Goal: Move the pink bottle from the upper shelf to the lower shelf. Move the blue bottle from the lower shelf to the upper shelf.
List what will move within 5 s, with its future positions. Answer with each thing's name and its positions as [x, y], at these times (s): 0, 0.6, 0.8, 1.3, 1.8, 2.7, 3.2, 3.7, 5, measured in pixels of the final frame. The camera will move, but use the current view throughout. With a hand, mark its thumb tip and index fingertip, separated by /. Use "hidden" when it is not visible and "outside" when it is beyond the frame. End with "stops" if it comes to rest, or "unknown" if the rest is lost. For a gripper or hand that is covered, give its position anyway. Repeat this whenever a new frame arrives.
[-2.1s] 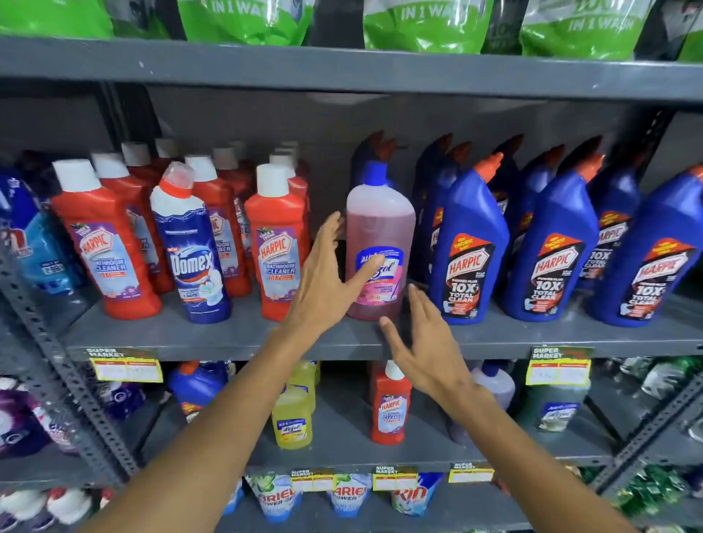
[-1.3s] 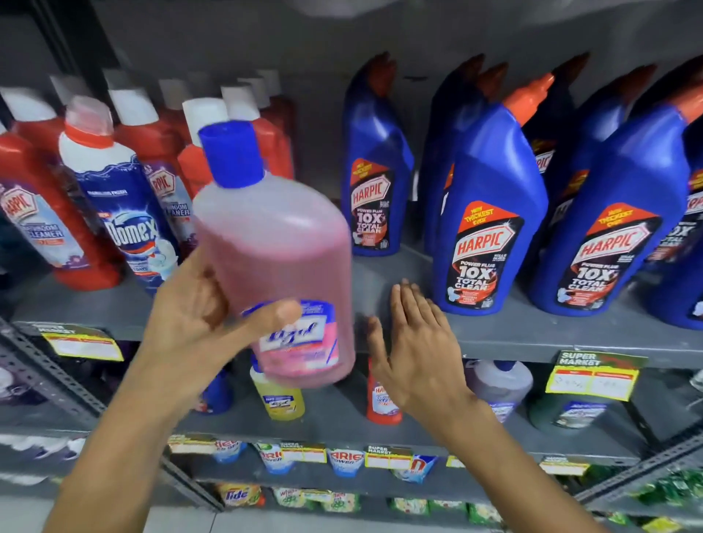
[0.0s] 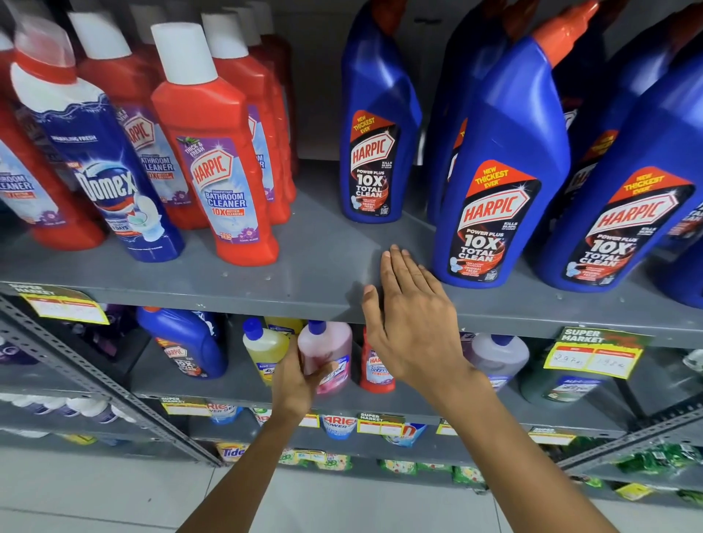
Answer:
blue Harpic bottle with orange cap: [182, 341] [182, 341] [182, 341] [182, 341] [182, 341] [147, 373] [170, 274] [333, 178] [371, 181]
left hand: [339, 361]/[311, 337] [338, 361]/[311, 335] [331, 366]/[309, 339] [317, 406]/[309, 389] [186, 381]/[167, 360] [161, 400]/[157, 370] [202, 337]/[172, 269] [340, 238]/[313, 176] [297, 271]/[270, 224]
right hand: [371, 288]/[390, 253] [373, 287]/[392, 254] [373, 287]/[392, 252] [353, 312]/[363, 267] [214, 396]/[235, 364] [217, 396]/[225, 366] [344, 310]/[340, 268] [392, 299]/[406, 269] [390, 292]/[393, 251]

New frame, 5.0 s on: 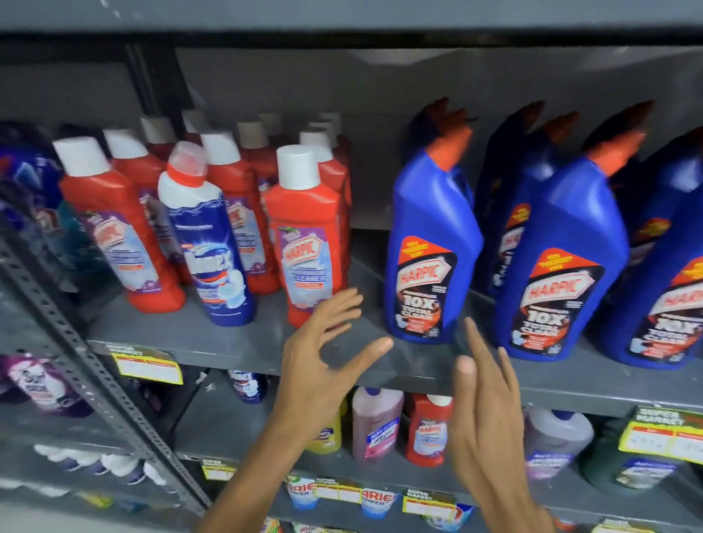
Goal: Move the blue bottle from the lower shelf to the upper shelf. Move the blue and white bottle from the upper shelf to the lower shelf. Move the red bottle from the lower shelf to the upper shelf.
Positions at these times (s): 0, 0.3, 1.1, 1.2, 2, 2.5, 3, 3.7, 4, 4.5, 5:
blue and white Domex bottle: [205, 242] [205, 242] [59, 341] [104, 402] [218, 405] stops
red Harpic bottle with white cap: [429, 431] [429, 431] [429, 431] [429, 431] [429, 431] [429, 431] [429, 431] [429, 431] [431, 435] [381, 446] [159, 280]
left hand: [373, 343]/[348, 298] [203, 287]/[186, 284] [99, 400]/[96, 361] [131, 458]/[132, 405] [218, 436]/[217, 405] [219, 418]/[221, 401] [242, 507]/[232, 488] [436, 452]/[416, 432] [432, 458]/[417, 436] [387, 476]/[380, 440] [174, 345]/[159, 281]
right hand: [464, 367]/[460, 325] [261, 357]/[265, 314] [243, 346]/[261, 317] [245, 347]/[263, 317] [241, 343]/[261, 313] [242, 345]/[260, 315] [285, 433]/[278, 400] [462, 474]/[469, 449] [460, 473]/[466, 448] [419, 464]/[409, 438] [287, 383]/[280, 347]

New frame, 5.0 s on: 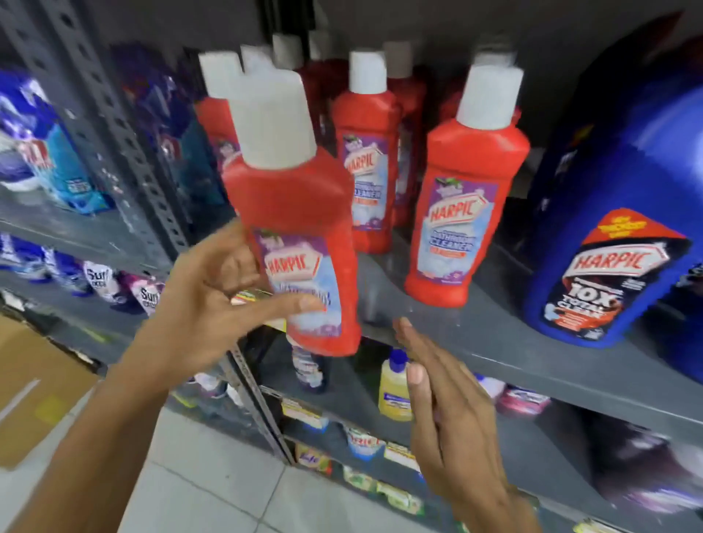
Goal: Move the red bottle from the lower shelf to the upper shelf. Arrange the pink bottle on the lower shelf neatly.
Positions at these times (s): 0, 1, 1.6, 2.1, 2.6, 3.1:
pink Lizol bottle with blue cap: [490, 387] [490, 387] [490, 387] [490, 387] [465, 410] [530, 437]
red Harpic bottle with white cap: [297, 225] [340, 192] [345, 186] [303, 255] stops
left hand: [317, 302]/[308, 228] [327, 230]/[323, 184] [326, 239]/[298, 195] [468, 459]/[448, 423] [470, 433]/[451, 414] [518, 460]/[508, 420]
right hand: [417, 361]/[407, 319] [372, 318]/[381, 288] [373, 325]/[379, 289] [508, 470]/[515, 440] [550, 482]/[560, 459] [561, 486]/[561, 460]

